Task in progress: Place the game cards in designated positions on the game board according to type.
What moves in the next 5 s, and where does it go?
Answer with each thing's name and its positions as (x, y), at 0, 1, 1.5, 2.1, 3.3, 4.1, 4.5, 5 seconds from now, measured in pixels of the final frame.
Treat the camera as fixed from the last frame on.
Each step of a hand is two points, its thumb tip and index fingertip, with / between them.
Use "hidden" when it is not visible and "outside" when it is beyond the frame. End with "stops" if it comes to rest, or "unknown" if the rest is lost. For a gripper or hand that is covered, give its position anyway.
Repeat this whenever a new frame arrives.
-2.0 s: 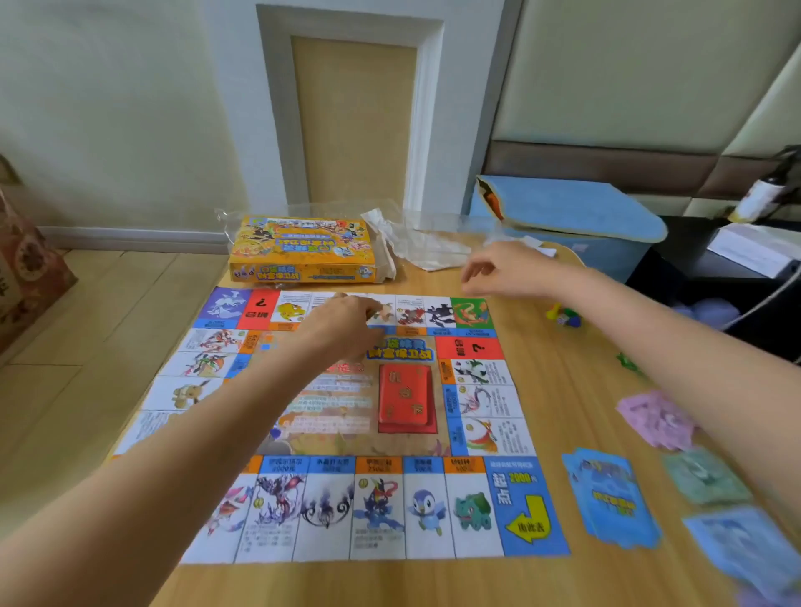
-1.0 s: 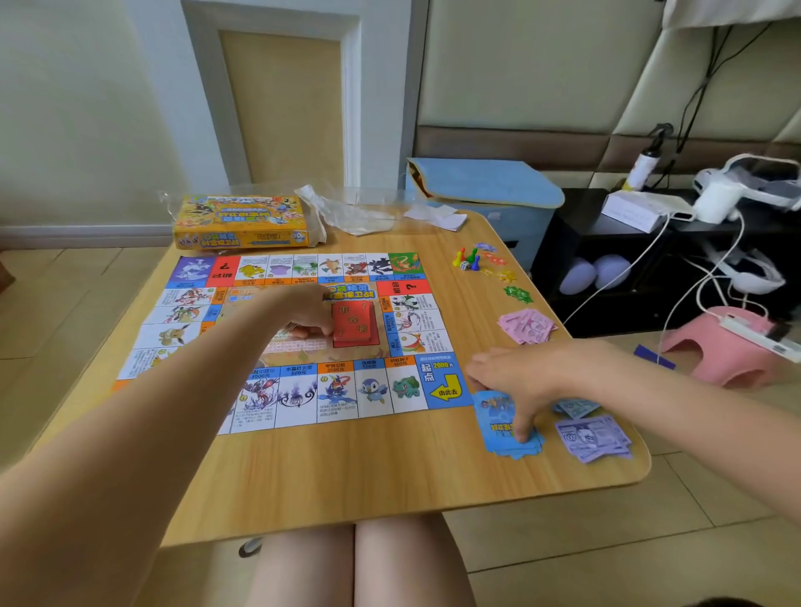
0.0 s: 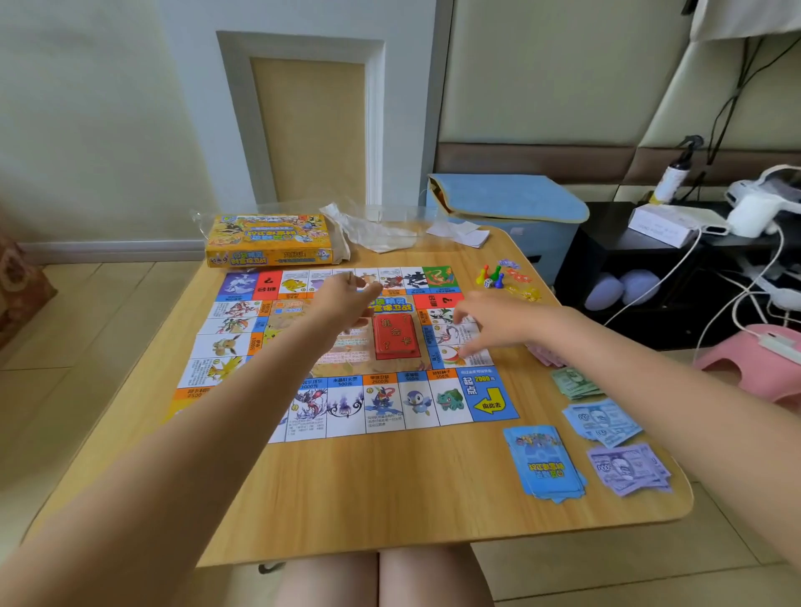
yellow game box: (270, 239) (270, 239) (270, 239) (270, 239) (270, 239) (245, 191) (349, 190) (380, 205)
bunch of yellow cards: hidden (375, 309) (339, 308) (328, 296) (241, 244) (243, 245) (275, 209) (278, 265)
card with yellow duck character: hidden (415, 279) (371, 296) (361, 286) (307, 250) (300, 180) (394, 156) (434, 220)
left hand: (379, 282)/(369, 288) (389, 292)/(407, 294) (360, 293)/(365, 296) (356, 285)/(355, 281) (237, 260)/(251, 260) (240, 259)/(246, 261) (271, 220)/(281, 221) (280, 270)/(285, 271)
right hand: (448, 345)/(447, 319) (416, 268)/(419, 261) (382, 320)/(377, 316) (377, 298)/(380, 273) (314, 247)/(315, 243) (317, 183)/(305, 187) (400, 163)/(400, 160) (451, 221)/(446, 220)

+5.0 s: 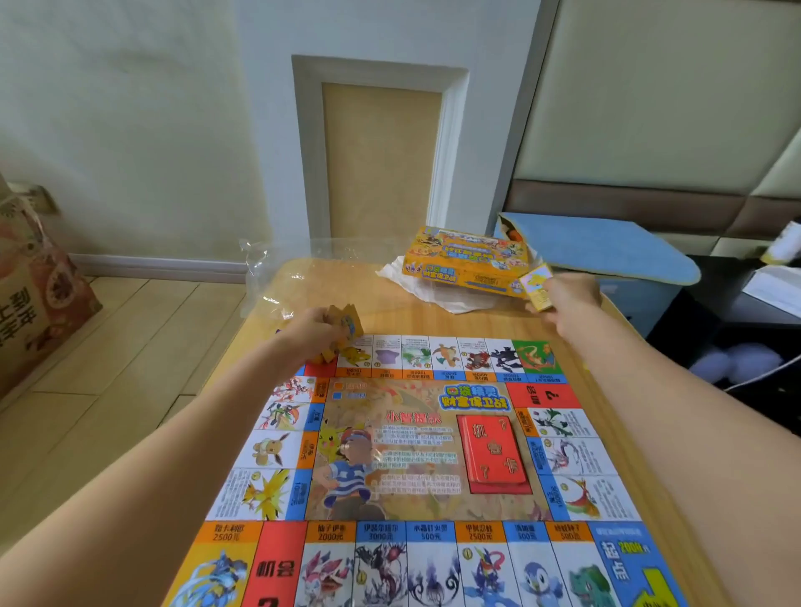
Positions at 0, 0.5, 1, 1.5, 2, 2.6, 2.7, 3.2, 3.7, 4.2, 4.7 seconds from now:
paper game board: (423, 451) (419, 447) (426, 465) stops
bunch of yellow cards: (340, 328) (362, 343) (363, 363) (328, 334) (301, 337) (312, 322) (322, 327) (344, 335) (324, 333) (342, 314) (368, 335)
card with yellow duck character: (539, 287) (539, 361) (554, 384) (439, 323) (361, 328) stops
card with red and white character: hidden hidden hidden hidden hidden hidden hidden (390, 275) (372, 316) (473, 275) (474, 323)
left hand: (342, 333)/(349, 336) (361, 346)/(369, 349) (363, 369)/(369, 371) (333, 336)/(339, 327) (302, 335)/(307, 333) (324, 323)/(328, 317) (337, 321)/(342, 321) (346, 318)/(365, 326) (357, 326)/(361, 325) (361, 315)/(369, 307) (384, 337)/(391, 334)
right hand: (555, 286)/(547, 282) (537, 351)/(540, 359) (555, 375)/(545, 376) (444, 329)/(431, 301) (361, 324)/(354, 310) (360, 296)/(357, 297) (355, 277)/(354, 292) (396, 286)/(396, 285) (401, 291)/(400, 292) (483, 290)/(489, 278) (478, 313)/(473, 306)

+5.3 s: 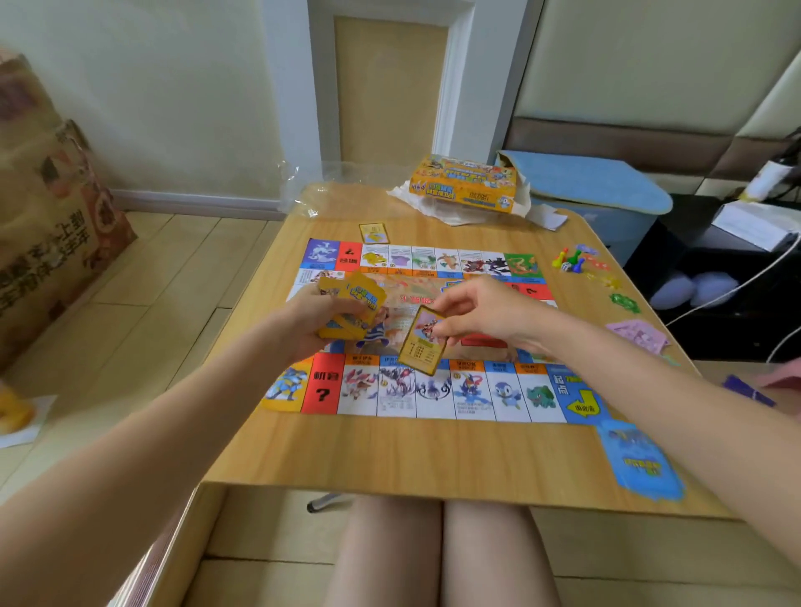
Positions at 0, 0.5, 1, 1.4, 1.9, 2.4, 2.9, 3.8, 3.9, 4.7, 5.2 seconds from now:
bunch of yellow cards: (352, 307) (335, 338) (337, 322) (255, 265) (266, 263) (259, 260) (267, 264) (263, 256) (259, 257) (248, 260) (279, 236)
card with red and white character: (424, 339) (394, 422) (376, 366) (333, 272) (321, 246) (333, 231) (324, 250) (332, 239) (328, 244) (277, 273) (279, 272)
left hand: (366, 310)/(366, 301) (353, 343)/(352, 329) (354, 324)/(355, 315) (272, 262)/(267, 256) (277, 259)/(270, 251) (272, 257)/(261, 250) (281, 261)/(270, 255) (275, 252)/(262, 246) (271, 254)/(258, 248) (259, 259)/(253, 245) (293, 235)/(289, 227)
right hand: (432, 337)/(425, 321) (396, 408)/(395, 386) (389, 352)/(388, 339) (342, 275)/(348, 259) (344, 247)/(344, 236) (355, 231)/(353, 220) (343, 252)/(342, 241) (351, 235)/(351, 226) (343, 243)/(344, 236) (290, 264)/(294, 263) (322, 227)/(324, 238)

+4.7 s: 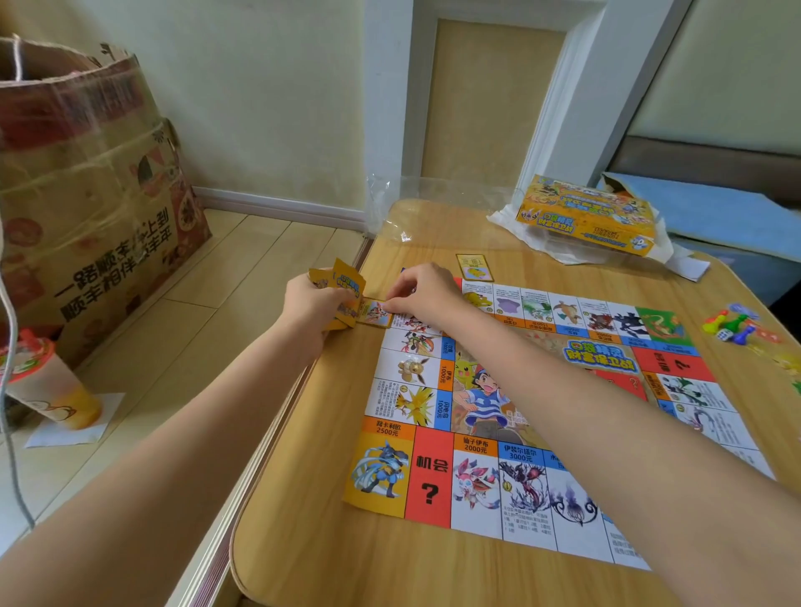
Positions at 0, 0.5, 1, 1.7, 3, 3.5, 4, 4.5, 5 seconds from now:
bunch of yellow cards: (340, 293) (383, 271) (397, 252) (414, 308) (497, 284) (518, 277) (526, 288) (527, 284) (513, 270)
card with dark red character: hidden hidden (428, 225) (481, 271) (616, 265) (582, 285) (590, 285) stops
card with green character: hidden hidden hidden hidden hidden hidden (570, 246) (555, 286) (619, 254)
left hand: (354, 293)/(347, 275) (399, 271)/(396, 262) (430, 237)/(434, 238) (431, 295)/(430, 295) (514, 286)/(518, 281) (523, 246)/(545, 264) (536, 271)/(554, 271) (564, 275)/(559, 271) (544, 264)/(553, 256)
right hand: (384, 299)/(387, 297) (434, 265)/(433, 277) (439, 244)/(451, 244) (495, 269)/(507, 259) (614, 272)/(625, 257) (586, 283)/(601, 275) (595, 251)/(603, 236) (619, 299)/(601, 291) (644, 275)/(647, 240)

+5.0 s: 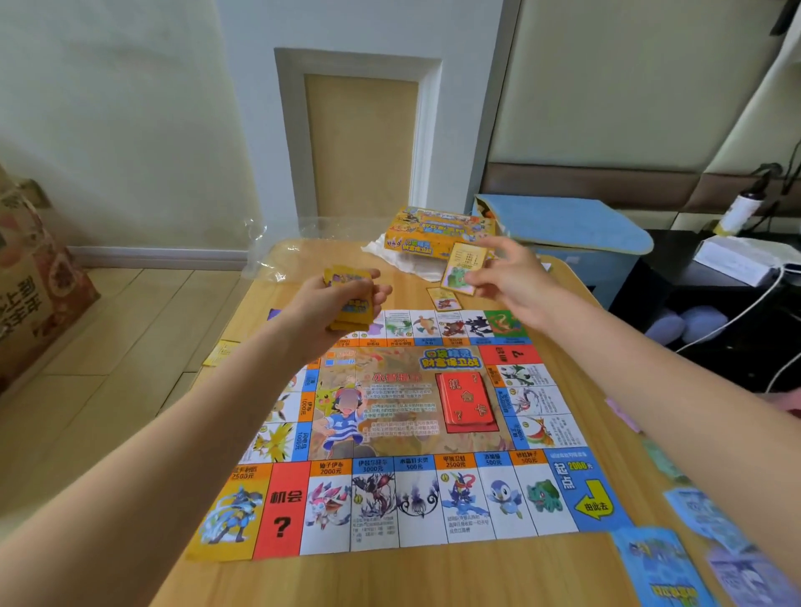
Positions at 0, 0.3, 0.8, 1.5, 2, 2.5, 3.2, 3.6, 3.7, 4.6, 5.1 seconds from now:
bunch of yellow cards: (350, 298) (410, 367) (502, 481) hidden hidden hidden hidden hidden hidden hidden (314, 288)
card with green character: (464, 268) (480, 339) (543, 537) (550, 544) (537, 527) (547, 541) (560, 561) stops
left hand: (376, 289)/(383, 281) (439, 359)/(447, 358) (526, 501)/(518, 504) (474, 471)/(448, 421) (464, 456)/(443, 402) (468, 456)/(441, 414) (359, 320)/(368, 308) (350, 296)/(355, 291) (350, 295)/(358, 292) (324, 280)/(348, 275) (344, 270)/(344, 284)
right hand: (463, 286)/(467, 256) (477, 355)/(473, 323) (562, 547)/(560, 511) (565, 552)/(531, 488) (553, 535)/(515, 457) (563, 554)/(560, 510) (477, 318)/(464, 322) (475, 305)/(435, 292) (475, 304)/(434, 290) (410, 298)/(368, 283) (363, 282)/(350, 275)

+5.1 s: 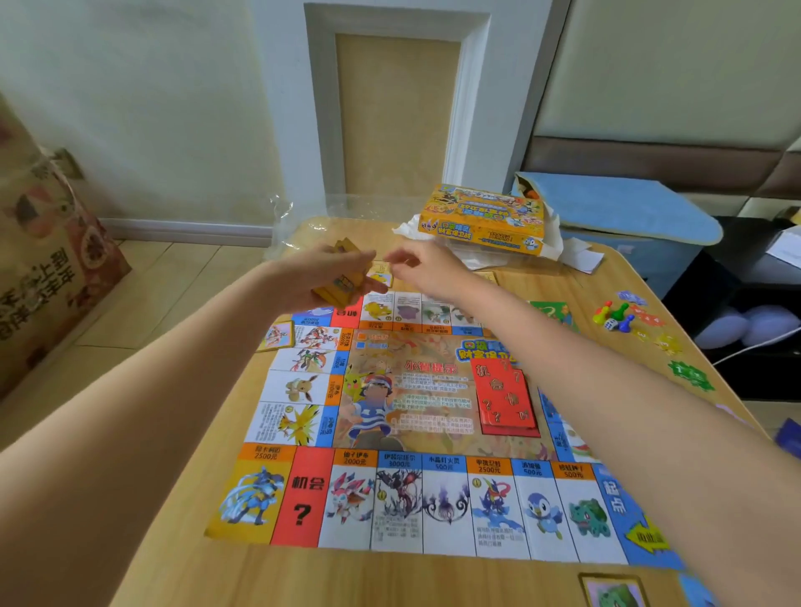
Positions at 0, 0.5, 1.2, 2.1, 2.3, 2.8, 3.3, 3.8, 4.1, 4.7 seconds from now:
bunch of yellow cards: (343, 275) (366, 336) (401, 334) (351, 255) (340, 258) (368, 284) (406, 296) (395, 308) (415, 302) (374, 233)
card with purple character: hidden (399, 302) (448, 337) (433, 259) (415, 273) (407, 279) stops
card with pink and white character: hidden hidden hidden hidden hidden hidden (447, 256) (453, 308) (469, 315) (424, 260)
left hand: (376, 257)/(375, 272) (378, 310)/(420, 317) (432, 338)/(436, 328) (361, 255)/(365, 248) (355, 262)/(357, 255) (392, 279)/(399, 280) (418, 272)/(437, 284) (423, 313)/(420, 309) (441, 312)/(437, 299) (396, 243)/(402, 234)
right hand: (396, 271)/(382, 261) (403, 307)/(408, 308) (487, 299)/(473, 278) (432, 265)/(446, 250) (416, 275)/(426, 265) (393, 247)/(403, 259) (474, 236)/(479, 241) (478, 291)/(475, 297) (509, 277)/(493, 256) (443, 276)/(446, 242)

